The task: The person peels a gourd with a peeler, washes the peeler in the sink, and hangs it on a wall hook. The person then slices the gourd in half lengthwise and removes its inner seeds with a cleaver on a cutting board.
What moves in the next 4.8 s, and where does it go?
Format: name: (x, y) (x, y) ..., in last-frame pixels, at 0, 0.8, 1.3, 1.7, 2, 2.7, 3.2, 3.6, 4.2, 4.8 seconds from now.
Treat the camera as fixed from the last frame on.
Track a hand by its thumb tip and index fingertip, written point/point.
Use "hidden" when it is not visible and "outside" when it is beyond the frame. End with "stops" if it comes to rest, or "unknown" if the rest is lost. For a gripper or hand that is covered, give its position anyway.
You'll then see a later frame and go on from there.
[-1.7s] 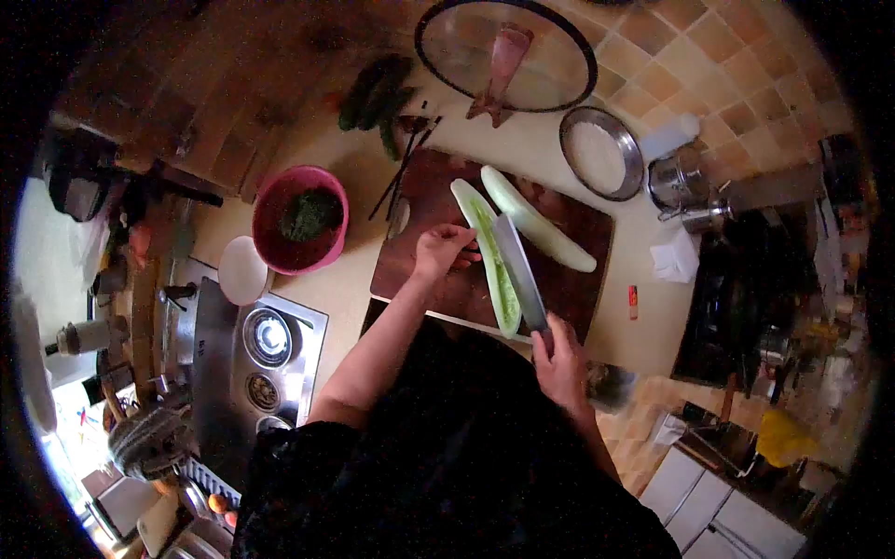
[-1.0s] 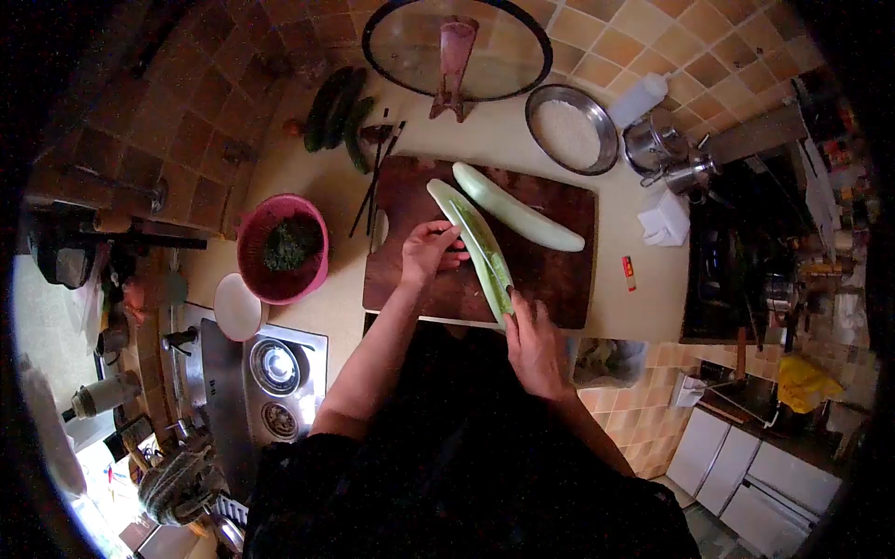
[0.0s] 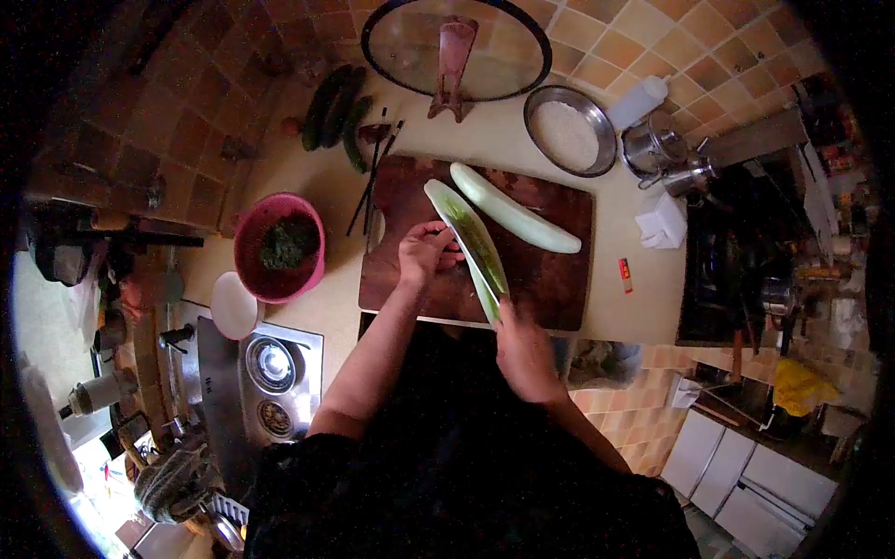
steel cleaver: (484, 274) (543, 278) (581, 293) (648, 332) (684, 380) (653, 314) (630, 297) (637, 315) (634, 303) (632, 306)
peeled gourd half: (473, 245) (481, 254) (481, 254) (481, 254) (481, 254) (443, 238) (404, 222) stops
peeled gourd half: (513, 215) (513, 215) (513, 215) (513, 215) (513, 215) (513, 215) (514, 217) (502, 225) (507, 223) (507, 245)
strip of gourd seed core: hidden (483, 234) (480, 184) (555, 262) (644, 357) hidden hidden hidden hidden hidden
left hand: (451, 228)/(446, 227) (468, 231)/(467, 208) (460, 202)/(457, 190) (543, 287)/(540, 271) (624, 363)/(627, 346) (454, 280)/(443, 242) (487, 221)/(508, 193) (501, 221)/(512, 209) (507, 228)/(517, 210) (497, 259)/(517, 249)
right hand: (500, 324)/(505, 301) (548, 341)/(560, 323) (579, 355)/(585, 341) (629, 377)/(628, 379) (661, 408)/(662, 407) (637, 358)/(637, 359) (621, 344)/(620, 345) (626, 355)/(625, 362) (625, 345)/(624, 354) (625, 348)/(623, 353)

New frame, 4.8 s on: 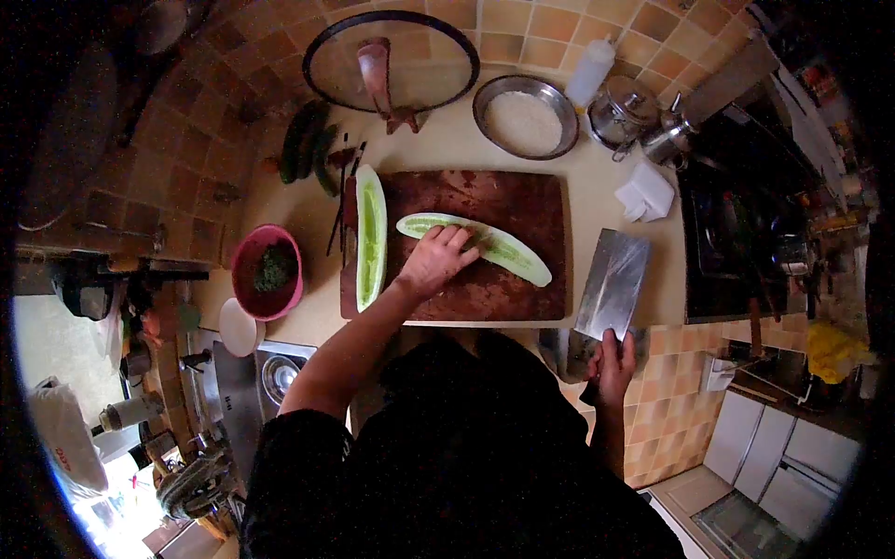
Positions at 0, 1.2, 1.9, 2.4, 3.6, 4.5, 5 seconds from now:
steel cleaver: (611, 285) (463, 239) (429, 222) (410, 221) (445, 233) (461, 247) (486, 259)
peeled gourd half: (478, 242) (471, 260) stops
left hand: (459, 257)/(477, 244) (440, 263)/(430, 247) stops
right hand: (608, 332)/(608, 338) (510, 258)/(525, 254) (473, 221)/(486, 215) (445, 211)/(459, 203) (479, 228)/(497, 227) (499, 255)/(517, 254) (524, 270)/(542, 271)

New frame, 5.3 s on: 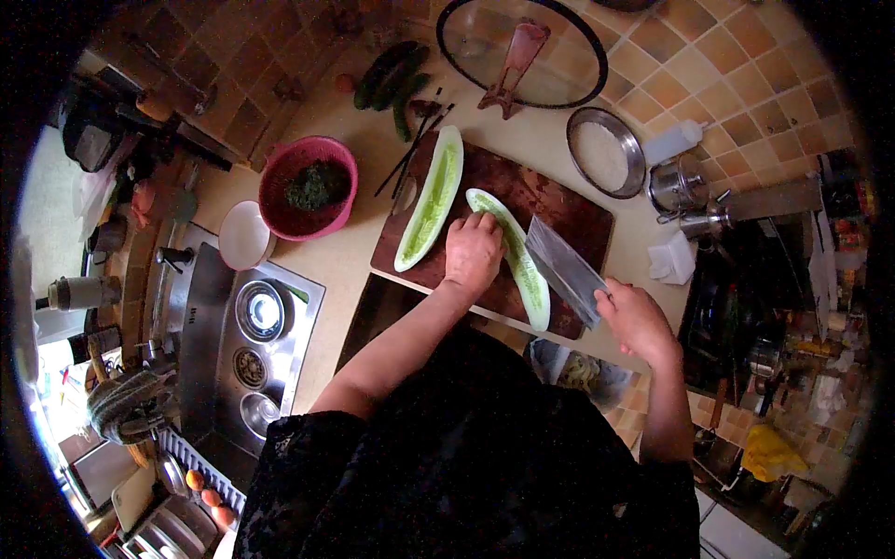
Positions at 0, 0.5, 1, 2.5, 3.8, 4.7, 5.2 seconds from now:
steel cleaver: (566, 271) (569, 288) (577, 321) (573, 233) (538, 190) (550, 201) (556, 206)
peeled gourd half: (517, 256) (517, 256) (518, 254) (507, 225) stops
left hand: (501, 248)/(497, 235) (501, 245)/(496, 236) (502, 249)/(502, 230) (497, 226)/(478, 228) (491, 222)/(480, 227) stops
right hand: (600, 295)/(608, 305) (599, 320)/(603, 326) (604, 359)/(609, 365) (598, 278)/(598, 292) (573, 207)/(573, 215) (587, 208)/(594, 219) (593, 214)/(602, 225)

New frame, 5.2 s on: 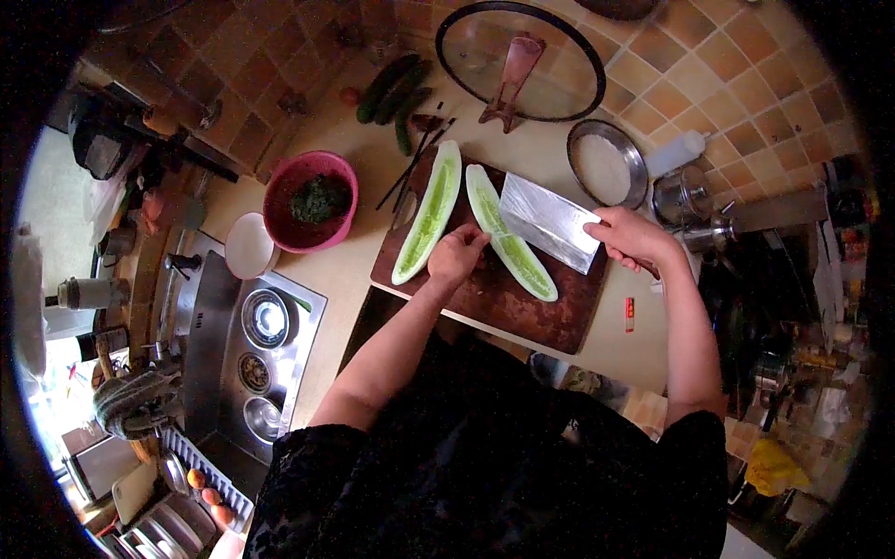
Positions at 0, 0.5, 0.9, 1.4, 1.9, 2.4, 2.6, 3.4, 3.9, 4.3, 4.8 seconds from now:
steel cleaver: (551, 222) (560, 235) (568, 247) (577, 260) (565, 239) (558, 238) (564, 248) (583, 272) (594, 290) (609, 293) (623, 344)
left hand: (489, 236)/(482, 241) (488, 236)/(482, 242) (490, 236)/(482, 241) (488, 236)/(480, 241) (488, 236)/(480, 242) (489, 236)/(481, 243) (488, 236)/(480, 244) (489, 236)/(482, 242) (488, 235)/(480, 242) (496, 256)/(500, 238) (511, 244)/(515, 238)
right hand: (588, 230)/(597, 241) (600, 242)/(612, 254) (609, 254)/(620, 263) (618, 266)/(629, 277) (606, 252)/(614, 264) (598, 251)/(606, 264) (602, 258)/(611, 270) (622, 283)/(627, 291) (633, 301)/(640, 310) (637, 335)/(637, 346) (613, 384)/(603, 391)

